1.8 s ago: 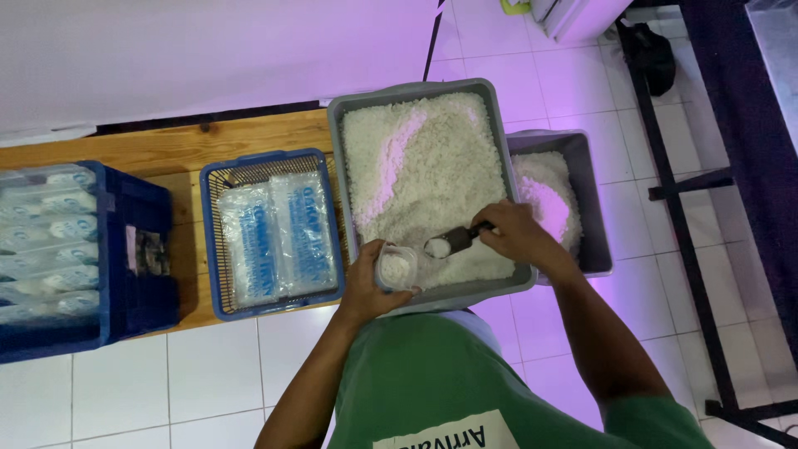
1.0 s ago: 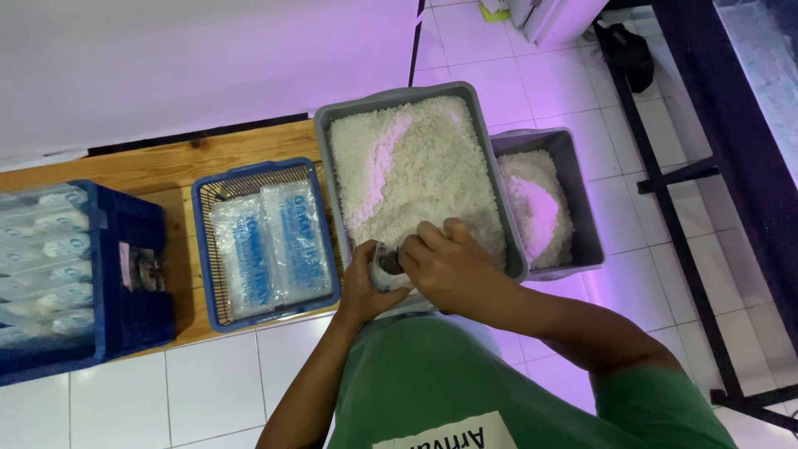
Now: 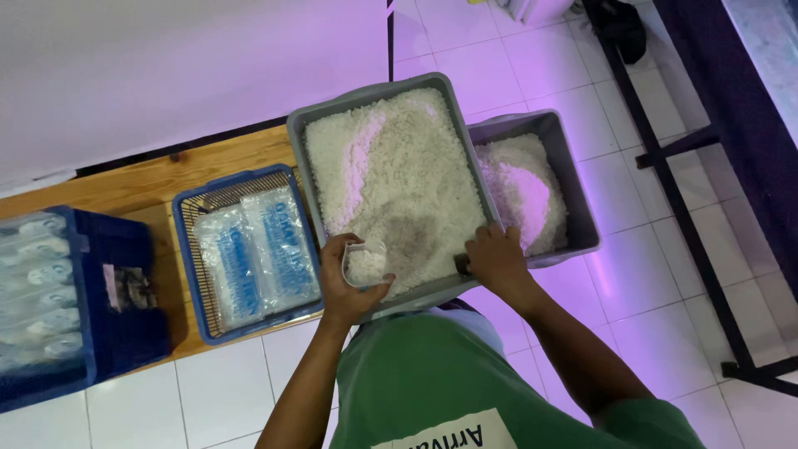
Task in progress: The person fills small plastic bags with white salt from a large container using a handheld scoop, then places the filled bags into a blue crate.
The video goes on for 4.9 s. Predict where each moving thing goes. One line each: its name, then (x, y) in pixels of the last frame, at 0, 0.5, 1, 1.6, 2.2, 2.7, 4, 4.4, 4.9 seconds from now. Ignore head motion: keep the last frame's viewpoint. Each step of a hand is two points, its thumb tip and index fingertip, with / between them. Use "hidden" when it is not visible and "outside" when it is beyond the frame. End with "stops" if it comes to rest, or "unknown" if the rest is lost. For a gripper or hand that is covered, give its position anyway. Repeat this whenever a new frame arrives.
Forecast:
clear plastic bag with blue print: (365, 263) (402, 242) (399, 243) (372, 244) (393, 250) (391, 247) (376, 244) (380, 233) (384, 227)
left hand: (390, 273)/(349, 243) (396, 218)/(349, 195) (414, 260)/(407, 242) (399, 260)/(376, 232) (413, 274)/(391, 246) (406, 272)/(384, 247) (397, 245)/(379, 229) (411, 269)/(388, 221) (404, 257)/(391, 228)
right hand: (470, 265)/(475, 252) (391, 269)/(388, 248) (396, 275)/(386, 257) (449, 197)/(443, 210) (390, 217)/(374, 203) (391, 207)/(389, 207) (410, 227)/(401, 210) (385, 277)/(386, 268) (389, 275)/(386, 263)

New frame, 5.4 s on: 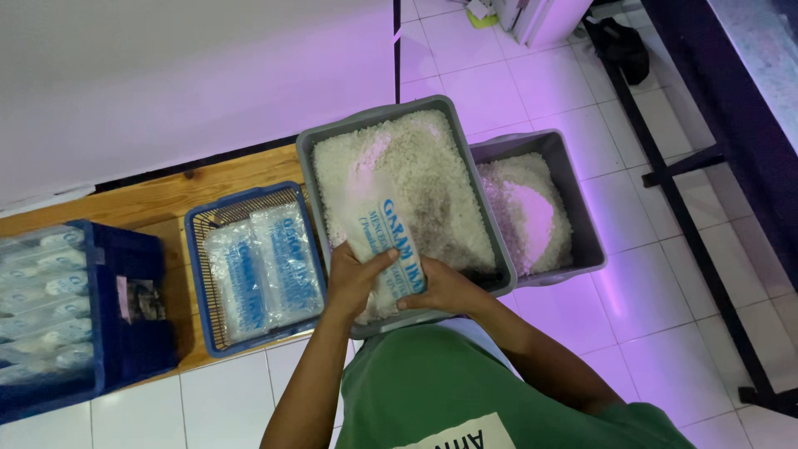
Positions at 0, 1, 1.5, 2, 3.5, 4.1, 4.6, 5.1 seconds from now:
clear plastic bag with blue print: (388, 248) (394, 253) (395, 261) (384, 267) (284, 296) (205, 303) (176, 318) (130, 336)
left hand: (399, 255)/(388, 232) (408, 271)/(397, 242) (408, 277)/(401, 252) (399, 279)/(392, 252) (318, 299)/(307, 276) (251, 306)/(244, 284) (223, 322)/(215, 313) (187, 326)/(174, 328)
right hand: (396, 304)/(384, 278) (405, 279)/(397, 225) (394, 269)/(387, 242) (401, 249)/(400, 241) (279, 269)/(287, 278) (187, 284)/(192, 294) (151, 311)/(150, 310) (90, 325)/(101, 326)

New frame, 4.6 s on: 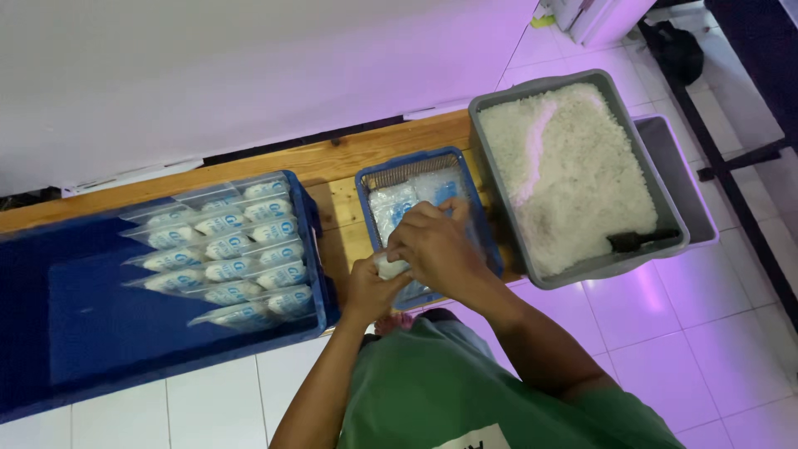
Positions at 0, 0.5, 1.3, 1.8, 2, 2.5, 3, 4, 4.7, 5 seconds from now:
clear plastic bag with blue print: (390, 266) (374, 275) (202, 305) (157, 300) (167, 299) (171, 292) (209, 293) (207, 288) (191, 293) (185, 296)
left hand: (414, 276)/(405, 267) (402, 273)/(392, 274) (235, 316)/(231, 285) (175, 309)/(172, 285) (182, 303)/(180, 282) (194, 299)/(188, 279) (220, 301)/(208, 287) (200, 292)/(190, 290) (166, 289)/(158, 287) (166, 309)/(170, 312)
right hand: (391, 253)/(396, 250) (364, 258)/(371, 260) (147, 305)/(193, 292) (142, 296)/(164, 280) (148, 296)/(172, 283) (152, 287)/(168, 286) (210, 281)/(216, 282) (212, 278)/(215, 279) (199, 270)/(204, 269) (213, 277)/(204, 266)

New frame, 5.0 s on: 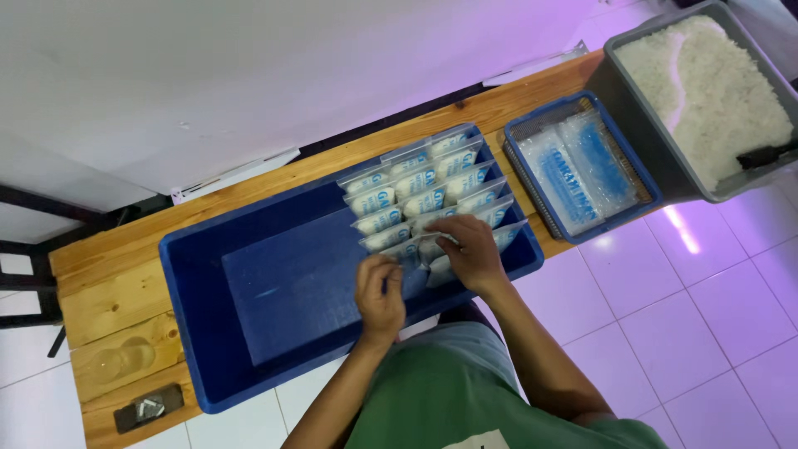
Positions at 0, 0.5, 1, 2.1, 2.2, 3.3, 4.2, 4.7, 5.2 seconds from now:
clear plastic bag with blue print: (597, 162) (597, 162) (597, 162) (597, 162) (597, 162) (596, 157) (745, 134) outside outside
left hand: (398, 266)/(399, 269) (566, 266)/(559, 219) (631, 244)/(623, 195) (582, 175)/(563, 174) (587, 174)/(565, 175) (588, 177)/(584, 167) (749, 168)/(746, 171) outside outside
right hand: (435, 231)/(427, 221) (532, 190)/(471, 184) (568, 183)/(514, 176) (590, 185)/(582, 169) (591, 186)/(583, 170) (615, 172)/(606, 163) (766, 116)/(753, 116) outside/(797, 110) outside

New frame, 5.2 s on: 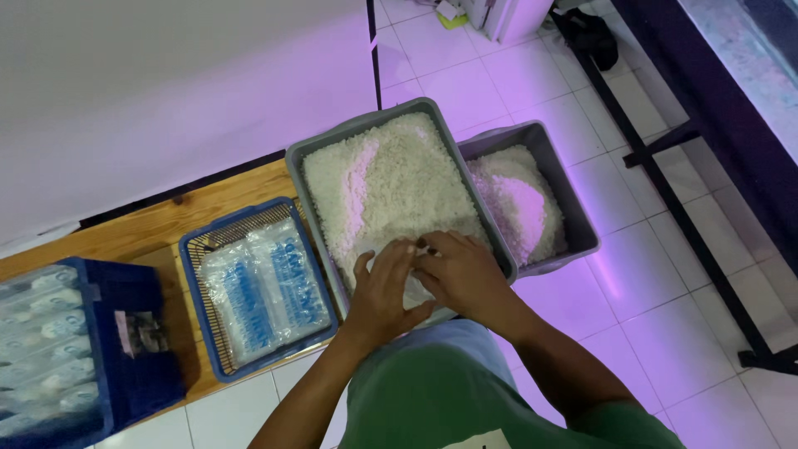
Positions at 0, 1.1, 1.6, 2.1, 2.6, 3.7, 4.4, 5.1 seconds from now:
small black scoop: hidden (465, 275) (428, 288) (419, 269) (451, 207) (412, 224) (434, 224) (396, 247)
clear plastic bag with blue print: (416, 268) (348, 271) (342, 284) (353, 282) (403, 253) (351, 272) (376, 271) (385, 263)
left hand: (435, 298)/(413, 248) (383, 270)/(339, 242) (380, 282)/(335, 255) (391, 279)/(345, 252) (430, 259)/(391, 226) (385, 269)/(337, 246) (406, 273)/(361, 243) (414, 260)/(372, 232)
right hand: (416, 268)/(413, 263) (481, 270)/(487, 275) (439, 283)/(441, 282) (430, 261)/(432, 260) (472, 200)/(472, 189) (423, 219)/(426, 210) (446, 216)/(446, 208) (413, 247)/(411, 228)

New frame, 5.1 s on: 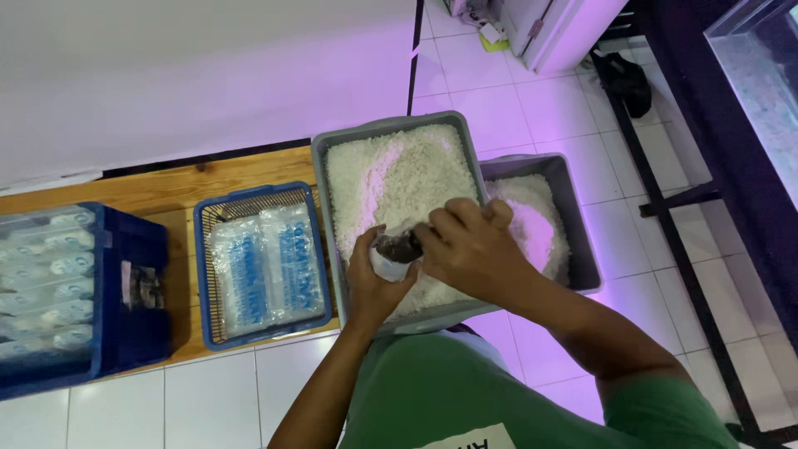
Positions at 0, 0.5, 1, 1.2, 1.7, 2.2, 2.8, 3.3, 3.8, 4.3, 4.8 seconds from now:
small black scoop: (403, 247) (436, 267) (412, 290) (418, 269) (423, 233) (426, 228) (389, 261) (403, 286) (447, 237) (404, 267) (430, 246)
clear plastic bag with blue print: (389, 261) (354, 266) (351, 274) (355, 275) (397, 262) (379, 261) (346, 277) (346, 285) (395, 273) (396, 282) (362, 282)
left hand: (417, 263)/(382, 228) (385, 268)/(343, 238) (382, 277)/(338, 246) (385, 278)/(345, 245) (423, 269)/(391, 232) (406, 265)/(369, 236) (374, 282)/(336, 250) (372, 290)/(337, 259) (420, 286)/(387, 246) (422, 300)/(382, 246) (387, 299)/(359, 263)
right hand: (419, 248)/(421, 230) (448, 262)/(454, 254) (416, 281)/(424, 280) (426, 256)/(430, 254) (443, 228)/(455, 216) (453, 221)/(454, 206) (402, 258)/(402, 247) (409, 280)/(410, 274) (471, 231)/(471, 222) (429, 258)/(418, 251) (451, 234)/(441, 232)

